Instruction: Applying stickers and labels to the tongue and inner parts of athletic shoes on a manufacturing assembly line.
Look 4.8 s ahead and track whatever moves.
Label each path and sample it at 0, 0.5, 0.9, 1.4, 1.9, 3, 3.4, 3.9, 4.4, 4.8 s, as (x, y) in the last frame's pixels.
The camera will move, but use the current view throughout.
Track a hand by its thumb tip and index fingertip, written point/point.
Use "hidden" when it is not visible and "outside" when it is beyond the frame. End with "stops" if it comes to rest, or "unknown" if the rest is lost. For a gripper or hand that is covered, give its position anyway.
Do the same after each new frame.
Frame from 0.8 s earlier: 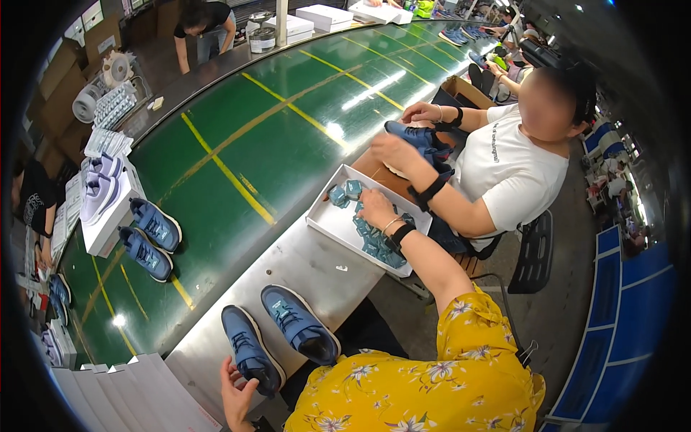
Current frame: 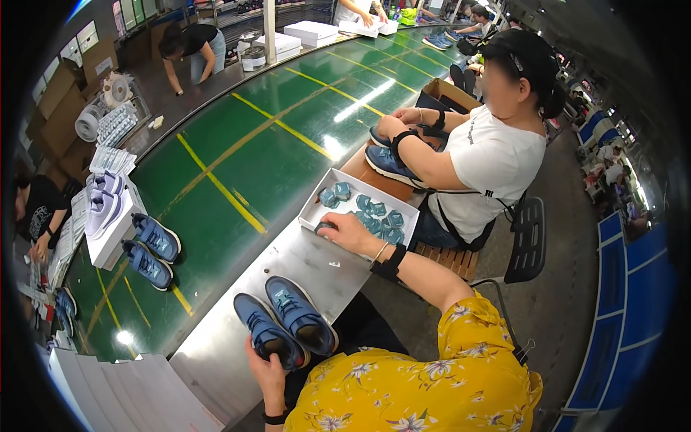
small teal tag: (325, 227) (261, 318) (231, 325) (246, 331) (254, 330) (251, 324) (255, 323) (256, 322) (252, 324) (247, 325)
left hand: (273, 353)/(250, 334) (254, 342)/(239, 326) (227, 328)/(224, 322) (246, 332)/(242, 324) (258, 332)/(251, 323) (257, 324)/(249, 317) (254, 323)/(251, 316) (253, 321)/(249, 317) (247, 324)/(246, 315) (241, 326)/(239, 322)
right hand: (322, 230)/(323, 225) (271, 317)/(255, 311) (262, 305)/(247, 300) (259, 321)/(241, 318) (264, 321)/(247, 315) (261, 320)/(250, 312) (261, 319)/(253, 311) (261, 317)/(256, 312) (261, 331)/(252, 322) (258, 327)/(255, 322)

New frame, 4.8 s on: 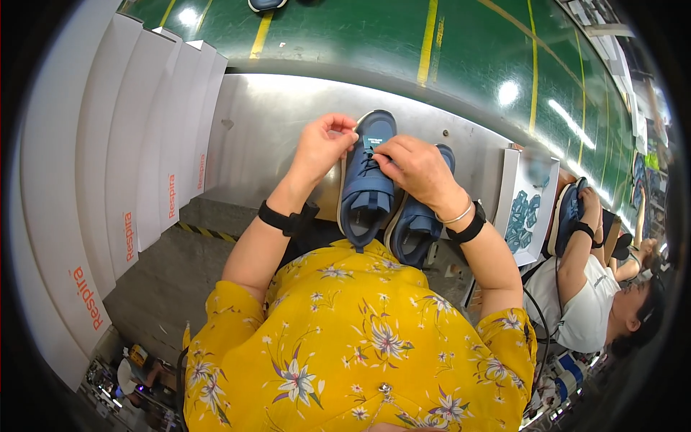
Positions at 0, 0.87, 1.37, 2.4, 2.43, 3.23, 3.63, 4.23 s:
small teal tag: (373, 145) (358, 142) (349, 142) (380, 144) stops
left hand: (358, 134)/(360, 126) (351, 148)/(350, 145) (342, 149)/(346, 143) (376, 154)/(366, 153) (377, 155)/(366, 153) (366, 151)/(368, 139) (364, 147)/(360, 136) (368, 155)/(366, 144)
right hand: (380, 161)/(385, 154) (368, 160)/(377, 156) (358, 162)/(366, 156) (385, 159)/(391, 155) (386, 159)/(392, 156) (387, 165)/(382, 156) (386, 166)/(380, 158) (386, 162)/(387, 156)

